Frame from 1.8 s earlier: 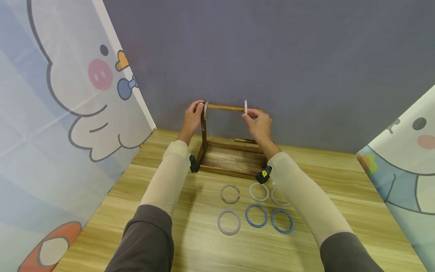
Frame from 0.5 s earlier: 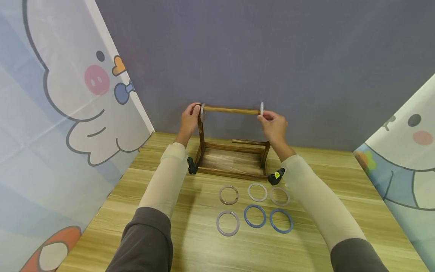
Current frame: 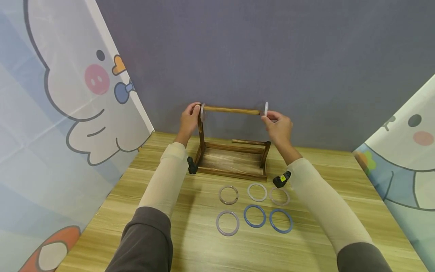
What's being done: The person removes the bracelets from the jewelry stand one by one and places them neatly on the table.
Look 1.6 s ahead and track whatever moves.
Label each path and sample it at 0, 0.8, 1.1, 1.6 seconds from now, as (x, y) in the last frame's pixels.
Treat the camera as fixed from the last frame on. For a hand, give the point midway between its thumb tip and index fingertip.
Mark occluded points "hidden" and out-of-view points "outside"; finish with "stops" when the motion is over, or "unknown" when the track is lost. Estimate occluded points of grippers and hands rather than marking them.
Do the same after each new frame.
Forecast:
white bangle bracelet: (266, 110) (271, 118) (271, 125) (275, 140)
right hand: (265, 113) (268, 124) (268, 131) (272, 147)

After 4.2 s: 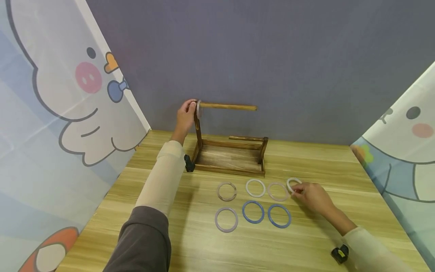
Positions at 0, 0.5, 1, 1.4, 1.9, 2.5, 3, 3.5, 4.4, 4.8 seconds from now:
white bangle bracelet: (295, 186) (300, 191) stops
right hand: (294, 197) (299, 203) (302, 205) (303, 206) (302, 205) (299, 189) (292, 184) (281, 177) (263, 170) (258, 167)

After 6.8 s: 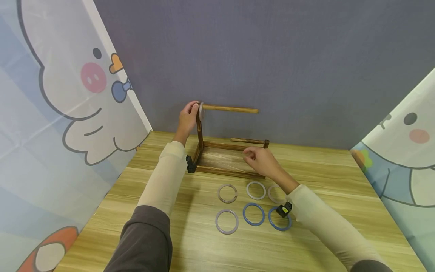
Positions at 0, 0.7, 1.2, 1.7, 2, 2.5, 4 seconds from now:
right hand: (244, 157) (241, 153) (235, 148) (232, 145) (231, 143) (226, 136) (197, 113)

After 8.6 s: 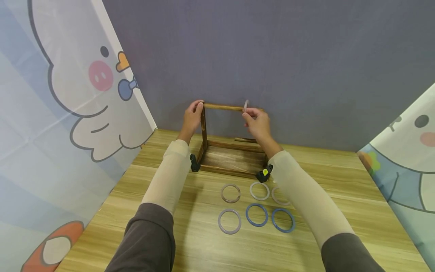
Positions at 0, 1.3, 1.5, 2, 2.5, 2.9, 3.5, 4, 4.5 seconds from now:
translucent pinkish-gray bangle bracelet: (245, 107) (254, 113) (255, 111) (262, 112) (263, 116) (263, 122) (262, 130) (263, 138) (262, 149)
right hand: (243, 111) (252, 117) (254, 116) (258, 117) (259, 120) (258, 127) (256, 136) (258, 146) (258, 158)

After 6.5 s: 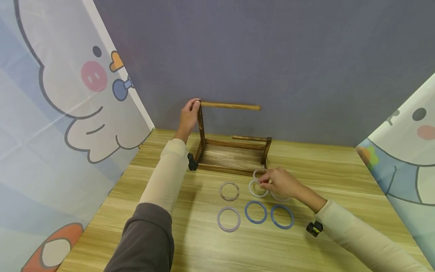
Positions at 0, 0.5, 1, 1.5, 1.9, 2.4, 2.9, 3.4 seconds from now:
translucent pinkish-gray bangle bracelet: (261, 176) (262, 182) (264, 183) (273, 190) (283, 196) (298, 208) (305, 219) (305, 220)
right hand: (260, 188) (260, 193) (263, 194) (273, 202) (283, 211) (299, 223) (307, 234) (308, 240)

